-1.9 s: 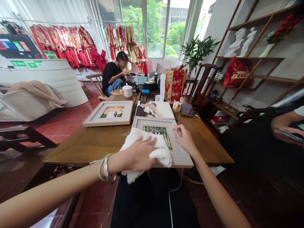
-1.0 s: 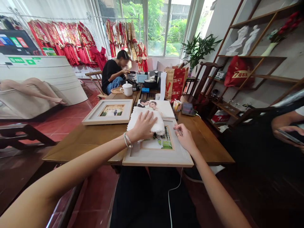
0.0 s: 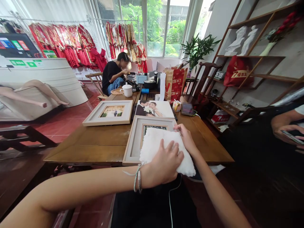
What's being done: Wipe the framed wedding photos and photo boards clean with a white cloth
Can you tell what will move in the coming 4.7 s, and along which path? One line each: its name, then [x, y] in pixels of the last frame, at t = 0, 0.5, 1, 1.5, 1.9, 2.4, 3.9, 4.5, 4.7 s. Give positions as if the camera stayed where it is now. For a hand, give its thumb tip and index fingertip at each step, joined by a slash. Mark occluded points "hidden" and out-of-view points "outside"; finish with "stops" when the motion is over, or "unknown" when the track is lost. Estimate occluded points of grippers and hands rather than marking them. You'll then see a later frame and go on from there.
white cloth: [165, 151] [162, 116] [161, 132] [166, 155] [156, 126] [160, 143] [159, 153] [150, 135] [147, 123]
left hand: [176, 168]/[181, 154] [166, 123]/[173, 116] [167, 141]/[173, 138] [179, 175]/[182, 157] [164, 135]/[167, 123] [170, 155]/[175, 146] [170, 165]/[174, 157] [155, 146]/[162, 135] [151, 132]/[160, 125]

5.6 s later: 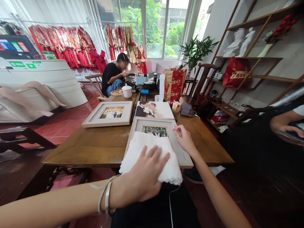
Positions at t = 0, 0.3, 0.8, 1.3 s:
white cloth: [151, 158] [150, 155] [144, 124] [142, 127]
left hand: [157, 183]/[170, 157] [154, 174]/[168, 150] [149, 132]/[156, 121] [148, 138]/[157, 128]

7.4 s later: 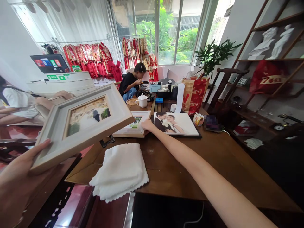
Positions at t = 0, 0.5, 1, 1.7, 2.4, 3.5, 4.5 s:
framed wedding photo with green garden scene: [133, 123] [139, 122] [129, 123] stops
framed wedding photo with golden arch scene: [87, 118] [112, 123] [158, 133] [203, 154] [201, 161] [204, 179] [197, 173]
right hand: [141, 125]/[147, 119] [141, 122]/[143, 122] [209, 150]/[197, 138] [218, 173]/[213, 160] [216, 172]/[211, 160] [208, 157]/[208, 159] [198, 139]/[197, 134]

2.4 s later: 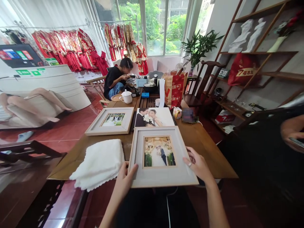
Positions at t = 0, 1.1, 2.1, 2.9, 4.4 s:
white cloth: [100, 163] [100, 163] [100, 163] [100, 163] [106, 160]
framed wedding photo with golden arch scene: [159, 152] [157, 168] [157, 163] [156, 166] [154, 174]
left hand: [137, 164]/[134, 167] [139, 166]/[134, 166] [134, 163]/[133, 159] [135, 163]/[138, 156] [95, 161]/[101, 156]
right hand: [184, 158]/[182, 148] [179, 147]/[180, 148] [174, 131]/[174, 127] [176, 142]/[168, 136] [176, 142]/[169, 138]

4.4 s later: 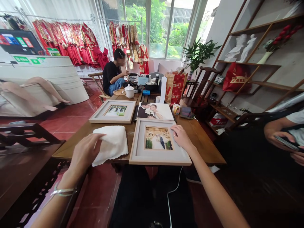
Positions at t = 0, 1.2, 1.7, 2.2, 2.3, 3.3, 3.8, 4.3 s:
white cloth: [109, 143] [131, 101] [150, 113] [173, 116] [174, 118] [162, 138] [153, 137] [156, 133]
left hand: [102, 140]/[107, 137] [125, 65]/[126, 73] [151, 78]/[144, 80] [160, 129]/[157, 124] [158, 131]/[156, 128] [146, 134]/[148, 131] unknown
right hand: [174, 133]/[168, 129] [146, 87]/[141, 72] [164, 81]/[171, 76] [176, 78]/[181, 80] [183, 80]/[186, 79] [173, 121]/[176, 112] [156, 146]/[154, 132] [152, 148]/[147, 156]

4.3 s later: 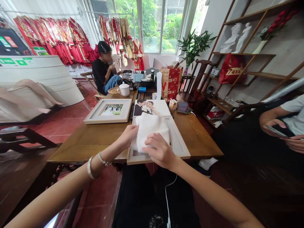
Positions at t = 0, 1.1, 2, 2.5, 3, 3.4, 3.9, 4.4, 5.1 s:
white cloth: [152, 131] [155, 131] [150, 118] [152, 127] [151, 116] [150, 117] [148, 119] [115, 114] [132, 131]
left hand: [146, 123]/[142, 133] [147, 129]/[143, 127] [144, 87]/[138, 86] [142, 117]/[141, 104] [140, 106]/[132, 88] [138, 110]/[131, 95] [142, 118]/[133, 109] [121, 125]/[116, 115] [130, 145]/[136, 126]
right hand: [149, 146]/[145, 154] [166, 121]/[170, 120] [158, 96]/[156, 97] [162, 110]/[169, 90] [162, 100]/[178, 76] [158, 105]/[167, 92] [157, 116]/[168, 99] [171, 124]/[172, 116] [173, 133]/[163, 126]

